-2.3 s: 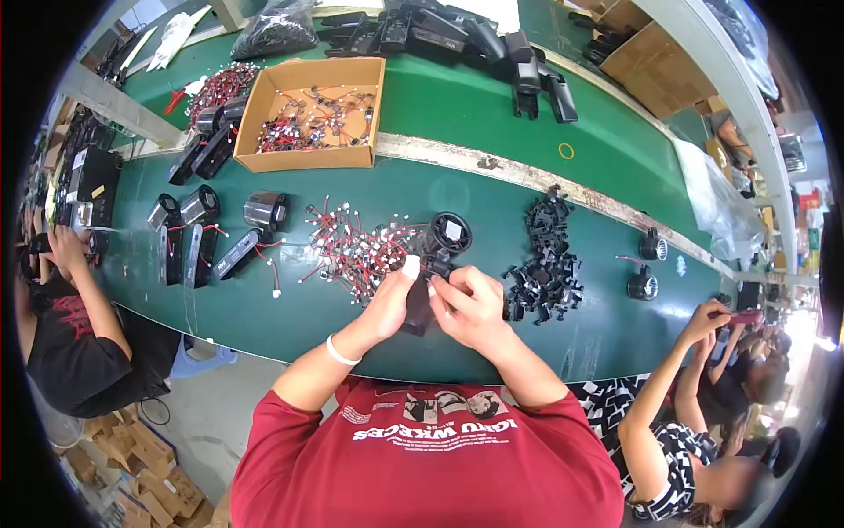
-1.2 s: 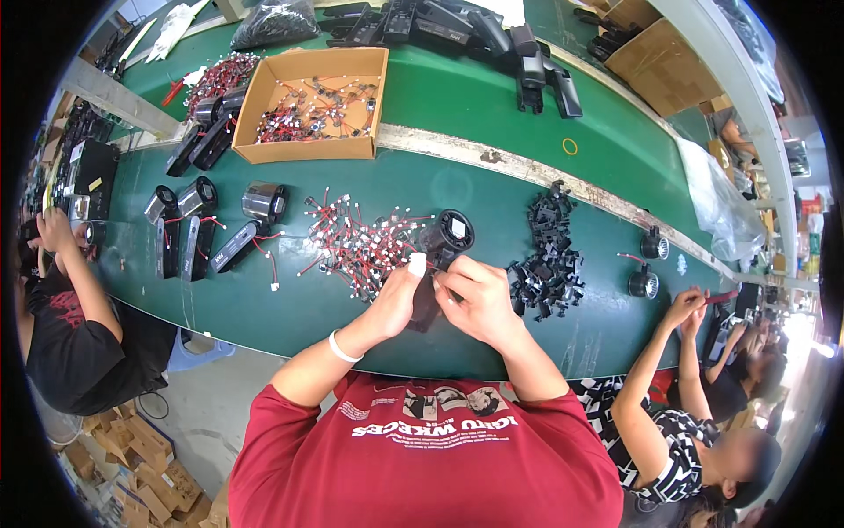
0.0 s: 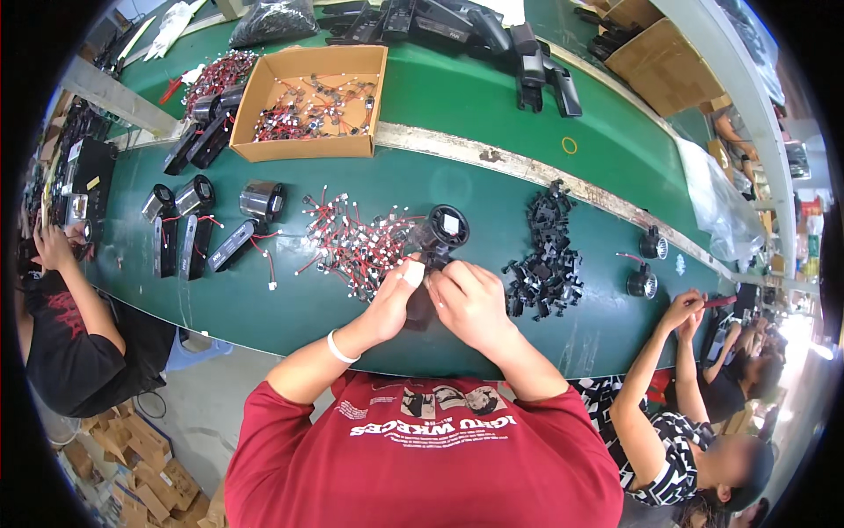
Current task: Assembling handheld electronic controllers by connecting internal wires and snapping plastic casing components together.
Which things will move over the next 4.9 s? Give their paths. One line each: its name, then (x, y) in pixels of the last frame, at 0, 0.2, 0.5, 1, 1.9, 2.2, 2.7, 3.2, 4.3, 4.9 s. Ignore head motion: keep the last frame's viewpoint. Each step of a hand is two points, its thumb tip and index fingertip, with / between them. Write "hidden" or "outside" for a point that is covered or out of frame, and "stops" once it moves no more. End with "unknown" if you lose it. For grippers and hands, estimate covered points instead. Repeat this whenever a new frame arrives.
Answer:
black handheld fan assembly: (434, 257) (431, 251) (436, 266) (443, 282) (443, 272) (447, 277) (441, 273) (432, 261) stops
small black plastic clip: hidden hidden hidden hidden hidden hidden hidden hidden (536, 186) (496, 218)
left hand: (418, 264)/(437, 263) (421, 269)/(435, 262) (433, 284)/(437, 280) (432, 309)/(444, 294) (431, 294)/(444, 275) (433, 295)/(441, 277) (432, 293)/(440, 279) (425, 279)/(437, 269) (405, 249)/(434, 271) (406, 249)/(435, 270)
right hand: (431, 285)/(434, 278) (437, 296)/(444, 274) (494, 279)/(499, 269) (559, 230)/(560, 232) (453, 308)/(461, 301) (454, 302)/(465, 294) (565, 217)/(570, 225) (550, 190)/(558, 183) (533, 189)/(534, 181) (500, 219)/(506, 209)

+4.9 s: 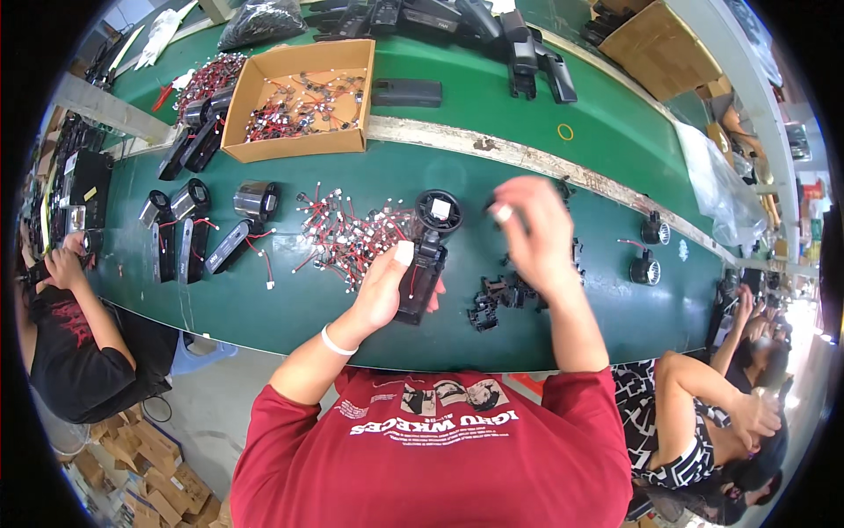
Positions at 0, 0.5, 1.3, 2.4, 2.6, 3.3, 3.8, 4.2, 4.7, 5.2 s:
black handheld fan assembly: (429, 251) (433, 249) (447, 262) (473, 313) (320, 257) (162, 247) (156, 225) stops
black handheld fan assembly: (190, 231) (190, 231) (190, 231) (190, 231) (190, 231) (190, 231) (190, 231) (186, 215) (174, 226) (174, 226)
black handheld fan assembly: (244, 227) (244, 227) (244, 227) (244, 227) (244, 227) (244, 227) (244, 227) (244, 227) (244, 227) (211, 212)
black plastic handle casing: (406, 92) (406, 92) (406, 92) (406, 92) (406, 92) (406, 92) (406, 92) (406, 92) (408, 92) (488, 187)
small black plastic clip: (493, 207) (432, 252) (445, 269) hidden hidden hidden hidden hidden hidden hidden
left hand: (402, 243)/(434, 263) (410, 246)/(430, 269) (438, 284)/(435, 264) (454, 336)/(466, 311) (346, 300)/(333, 269) (186, 237)/(162, 229) (169, 237)/(155, 218) (193, 220)/(175, 191) (259, 228)/(243, 185) (235, 215)/(218, 190)
right hand: (497, 208)/(504, 198) (438, 288)/(431, 268) (451, 288)/(466, 276) (525, 315)/(493, 265) (499, 287)/(490, 264) (466, 272)/(470, 272) (481, 266)/(485, 267) (464, 207)/(476, 205) (424, 106)/(426, 88) (494, 209)/(511, 189)

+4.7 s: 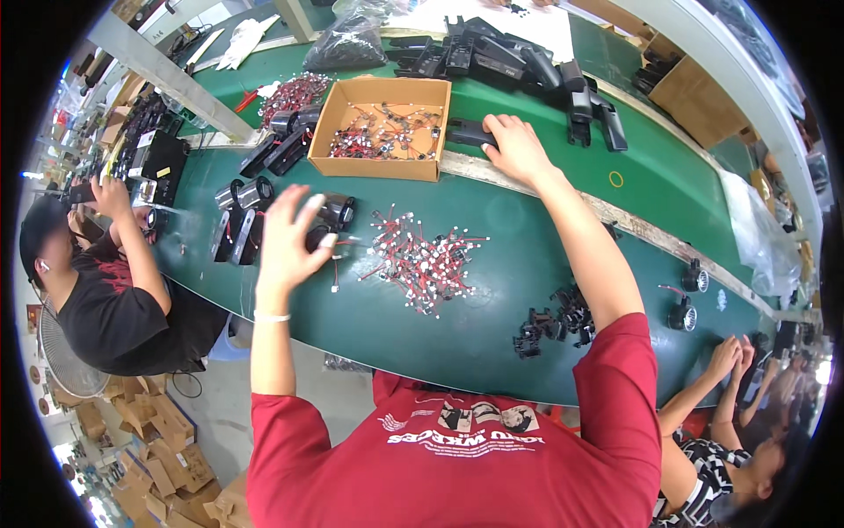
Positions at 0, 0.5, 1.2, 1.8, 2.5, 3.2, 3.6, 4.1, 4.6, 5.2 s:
black handheld fan assembly: (326, 226) (289, 214) (280, 219) stops
black plastic handle casing: (475, 133) (541, 223) (451, 271) (479, 295) (483, 307) (473, 316) (402, 256) (421, 266) (430, 269) (442, 276)
round black fan head: (695, 279) (695, 279) (669, 262) (640, 246) (531, 270) (502, 270) (388, 193) (413, 199) (432, 202) (448, 208)
red wire with white connector: hidden hidden hidden hidden hidden hidden hidden (471, 250) (492, 267) (480, 281)
left hand: (329, 237)/(320, 196) (310, 221)/(299, 196) (430, 243)/(461, 227) (469, 275)/(491, 264) (488, 311)/(497, 274) (483, 306)/(490, 304) (372, 217)/(412, 228) (403, 228)/(437, 240) (428, 236)/(450, 243) (442, 244)/(461, 248)
right hand: (487, 148)/(491, 131) (544, 245)/(560, 227) (687, 255)/(711, 247) (668, 237)/(654, 222) (526, 273)/(526, 236) (516, 240)/(504, 243) (471, 270)/(474, 262) (486, 265)/(492, 266) (509, 267)/(506, 273) (492, 287)/(500, 287)

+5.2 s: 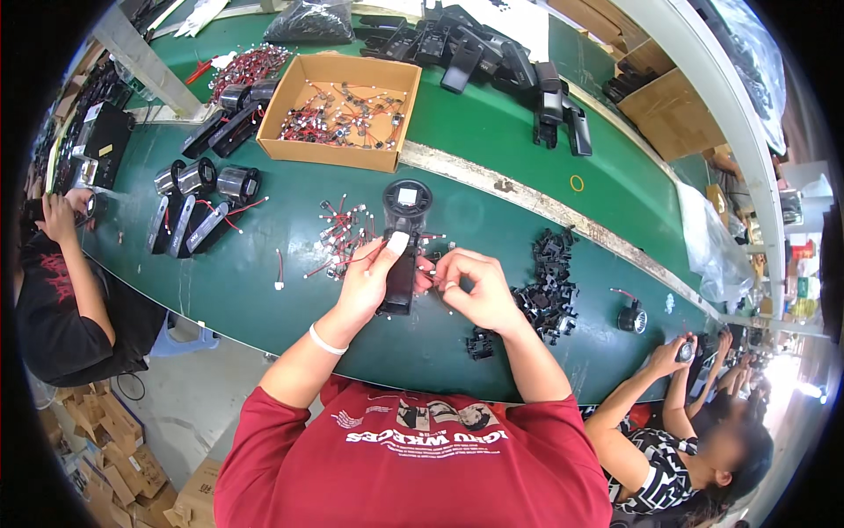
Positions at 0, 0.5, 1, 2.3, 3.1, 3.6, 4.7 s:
black plastic handle casing: (398, 276) (395, 273) (417, 288) (422, 300) stops
round black fan head: (406, 202) (403, 199) (437, 220) (446, 236) stops
red wire with white connector: (437, 281) (437, 293) (442, 301) (427, 295) hidden hidden hidden
left hand: (399, 240)/(417, 245) (394, 238)/(410, 244) (433, 285)/(435, 268) (407, 257)/(431, 295) (418, 271)/(430, 298) (404, 266)/(433, 287) (411, 268)/(429, 295)
right hand: (449, 288)/(457, 288) (457, 289)/(461, 295) (447, 293)/(440, 286) (436, 291)/(437, 284) (434, 304)/(438, 293) stops

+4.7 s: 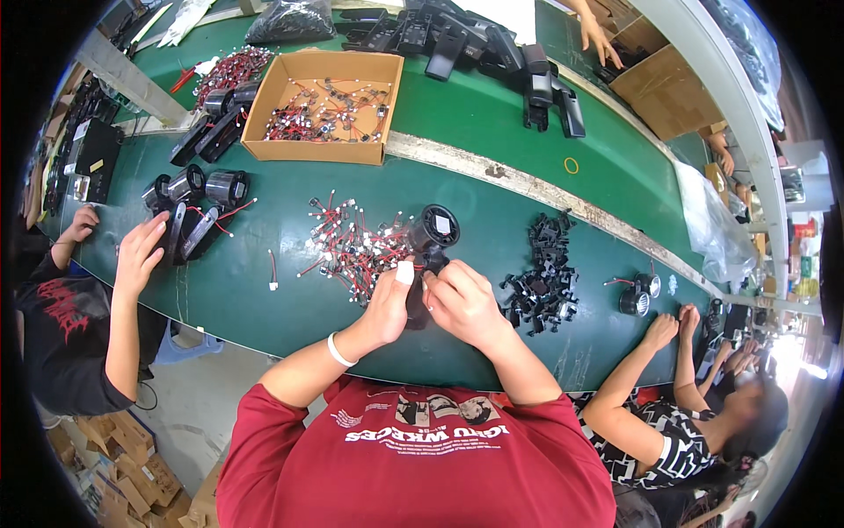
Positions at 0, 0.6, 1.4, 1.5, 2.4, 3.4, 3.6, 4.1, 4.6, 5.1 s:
black plastic handle casing: (418, 296) (419, 296) (420, 295) (423, 294) (424, 309) (422, 306) (416, 300) (429, 304) (442, 317) (443, 326)
round black fan head: (437, 227) (430, 228) (436, 228) (441, 228) (451, 241) (448, 237) (437, 231) (442, 239) (465, 273) (492, 318)
small black plastic clip: hidden hidden (544, 224) (539, 223) (534, 229) (437, 274) (430, 265) (435, 276) hidden hidden
left hand: (404, 261)/(424, 287) (415, 283)/(429, 270) (424, 281)/(435, 271) (424, 285)/(435, 271) (428, 301)/(446, 286) (421, 274)/(430, 285) (417, 269)/(427, 278) (429, 292)/(429, 273) (453, 325)/(454, 297) (455, 336)/(459, 313)
right hand: (430, 293)/(429, 280) (432, 299)/(427, 281) (545, 224)/(552, 231) (543, 224)/(550, 226) (537, 228)/(540, 227) (441, 298)/(435, 284) (431, 298)/(431, 281) (443, 297)/(458, 290) (486, 299)/(500, 264) (491, 344)/(493, 300)

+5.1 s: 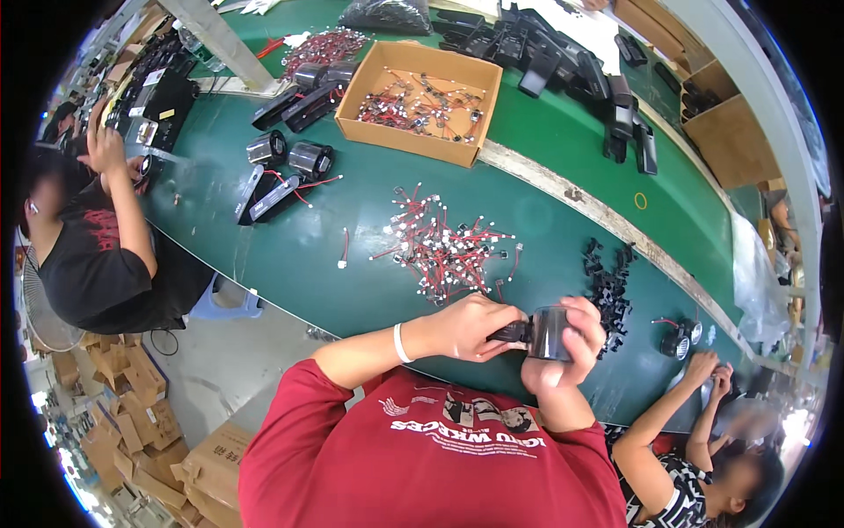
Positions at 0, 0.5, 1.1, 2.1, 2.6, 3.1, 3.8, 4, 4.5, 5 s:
black plastic handle casing: (502, 333) (188, 191) (241, 192) stops
round black fan head: (551, 333) (197, 152) (240, 150) stops
black plastic handle casing: (622, 115) (622, 115) (633, 123) (503, 283) (522, 297) (519, 305) (526, 318) (529, 321) (527, 313) (528, 312)
red wire with white connector: (516, 260) (516, 260) (516, 260) (523, 291) (526, 309) (504, 318) (531, 303) (539, 303) (515, 298) hidden
left hand: (512, 344)/(521, 323) (210, 183)/(195, 180) (213, 198)/(192, 187) (469, 231)/(497, 227) (501, 272)/(516, 247) (511, 297)/(514, 264) (510, 306)/(523, 263) (505, 309)/(526, 256) (509, 272)/(519, 248) (508, 262)/(528, 261)
right hand: (551, 357)/(560, 315) (583, 226)/(592, 234) (616, 126)/(637, 130) (512, 259)/(517, 246) (530, 297)/(530, 283) (516, 310)/(519, 291) (527, 310)/(530, 306) (525, 310)/(527, 303) (510, 306)/(517, 300) (511, 305)/(519, 297)

